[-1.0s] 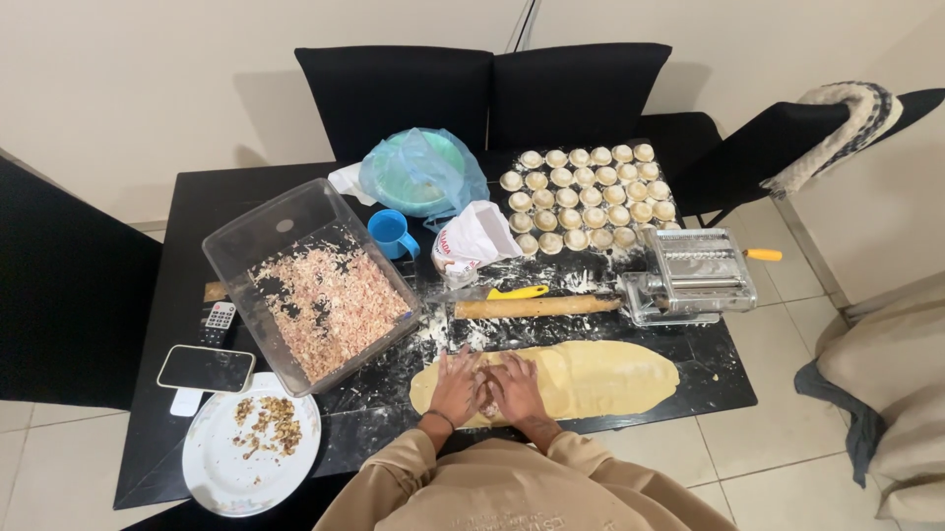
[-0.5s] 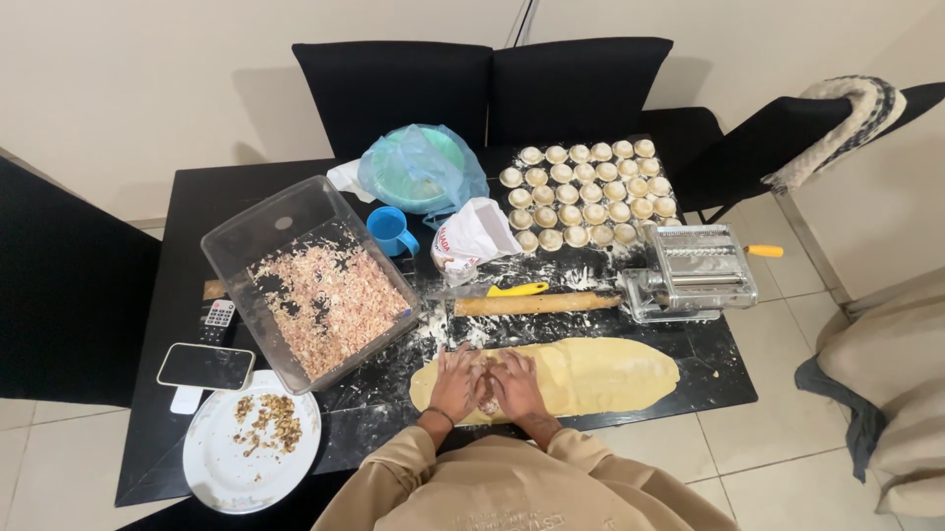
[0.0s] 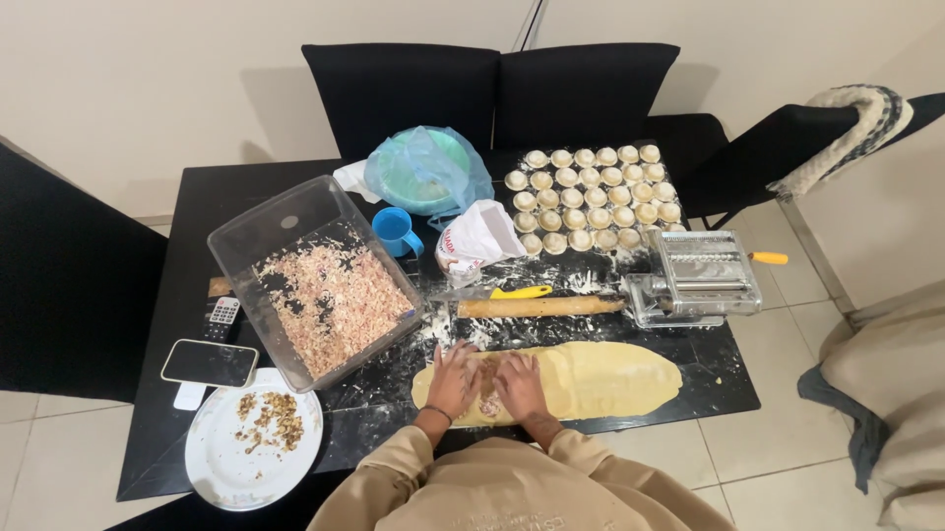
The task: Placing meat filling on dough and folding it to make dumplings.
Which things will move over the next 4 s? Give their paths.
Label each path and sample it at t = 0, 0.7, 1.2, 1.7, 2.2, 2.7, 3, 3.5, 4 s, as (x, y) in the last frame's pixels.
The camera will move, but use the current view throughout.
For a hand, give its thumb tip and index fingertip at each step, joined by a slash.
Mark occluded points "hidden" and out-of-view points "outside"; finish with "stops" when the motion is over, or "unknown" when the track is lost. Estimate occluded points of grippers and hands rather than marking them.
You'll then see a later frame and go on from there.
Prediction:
blue-handled metal spoon: hidden (429, 314) (424, 325) (395, 324) (365, 323) (340, 345) (351, 340) (357, 328) (378, 311)
left hand: (479, 374)/(478, 366) (408, 334)/(408, 322) (341, 350)/(333, 336) (295, 365)/(291, 355) (269, 373)/(265, 354) (281, 370)/(268, 351) (287, 367)/(270, 351) (279, 372)/(274, 356) (286, 371)/(267, 357)
right hand: (495, 379)/(499, 372) (449, 332)/(449, 304) (431, 336)/(429, 315) (396, 336)/(402, 334) (365, 332)/(365, 320) (335, 333)/(338, 336) (343, 324)/(346, 333) (368, 303)/(363, 312) (398, 285)/(393, 294)

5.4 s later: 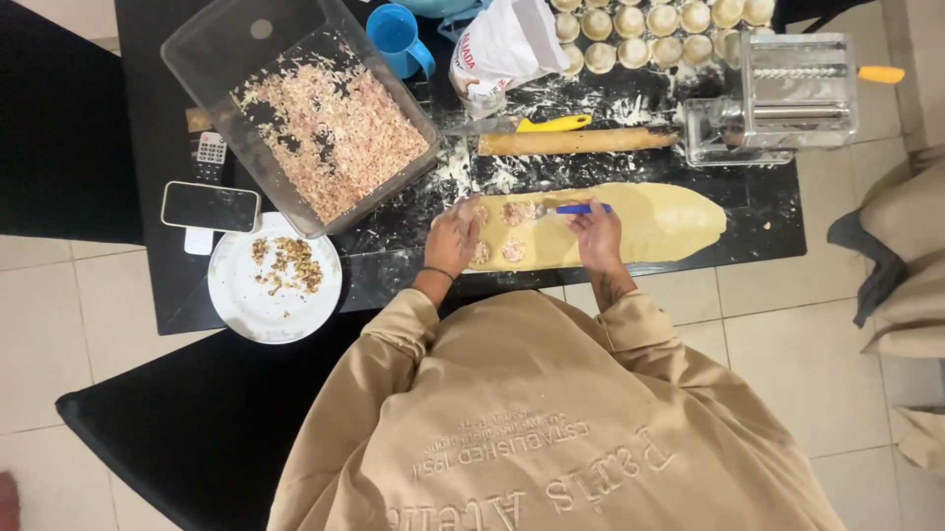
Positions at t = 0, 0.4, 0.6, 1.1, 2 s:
left hand: (475, 219)/(477, 195) (503, 231)/(499, 196) (525, 245)/(525, 206) (532, 247)/(532, 208) (520, 243)/(526, 213)

